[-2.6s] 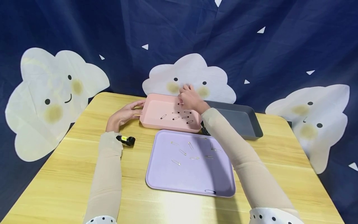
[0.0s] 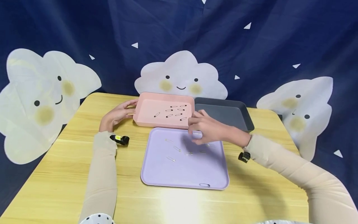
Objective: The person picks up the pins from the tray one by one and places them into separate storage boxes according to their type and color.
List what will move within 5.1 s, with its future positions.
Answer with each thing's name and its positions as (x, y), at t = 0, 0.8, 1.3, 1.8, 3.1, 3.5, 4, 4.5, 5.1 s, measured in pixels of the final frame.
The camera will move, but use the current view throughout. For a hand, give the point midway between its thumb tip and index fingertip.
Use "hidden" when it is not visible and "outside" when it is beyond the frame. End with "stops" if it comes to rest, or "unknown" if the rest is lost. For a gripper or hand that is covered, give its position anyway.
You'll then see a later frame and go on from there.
black safety pin: (205, 185) (205, 185) (202, 181) (201, 173) (199, 169) (198, 169) (198, 168) (196, 148) (181, 113)
right hand: (191, 139) (200, 179) (202, 179) (201, 173) (200, 169) (200, 169) (199, 168) (196, 149) (183, 113)

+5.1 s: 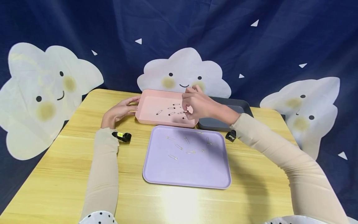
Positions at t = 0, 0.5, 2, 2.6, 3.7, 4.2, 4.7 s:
black safety pin: (185, 112) (176, 100) (164, 99) (163, 103) (164, 106) stops
right hand: (186, 112) (176, 100) (165, 100) (163, 103) (173, 99) (206, 93) (250, 100)

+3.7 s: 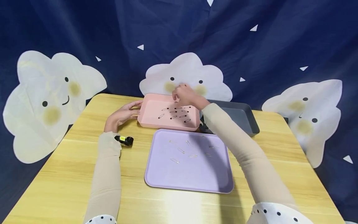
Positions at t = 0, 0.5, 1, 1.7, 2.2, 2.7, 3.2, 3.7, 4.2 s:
left hand: (141, 107) (141, 107) (142, 101) (196, 128) (194, 155) (192, 158) stops
right hand: (175, 102) (207, 96) (251, 103) (258, 119) (257, 121) stops

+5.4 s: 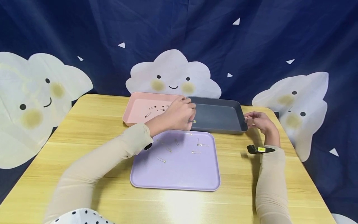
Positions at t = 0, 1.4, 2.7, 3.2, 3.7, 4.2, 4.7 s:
gold safety pin: (193, 121) (201, 109) hidden hidden hidden hidden (194, 113)
left hand: (188, 121) (197, 110) (194, 114) (195, 113) (198, 118) (202, 133) (202, 144)

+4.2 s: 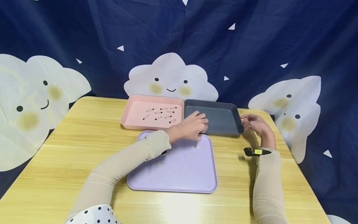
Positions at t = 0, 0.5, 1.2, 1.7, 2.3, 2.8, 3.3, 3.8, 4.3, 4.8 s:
gold safety pin: (200, 147) (201, 147) (201, 147) (202, 147) (202, 147) (202, 147) (202, 145) (202, 132) (202, 120) (204, 115)
left hand: (199, 135) (199, 146) (198, 148) (199, 149) (200, 148) (200, 148) (200, 143) (198, 130) (197, 119) (199, 115)

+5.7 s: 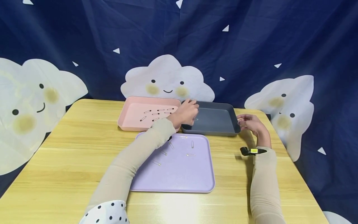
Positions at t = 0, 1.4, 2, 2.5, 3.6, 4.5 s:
left hand: (191, 120) (190, 121) (191, 122) (194, 131) (191, 145) (190, 146)

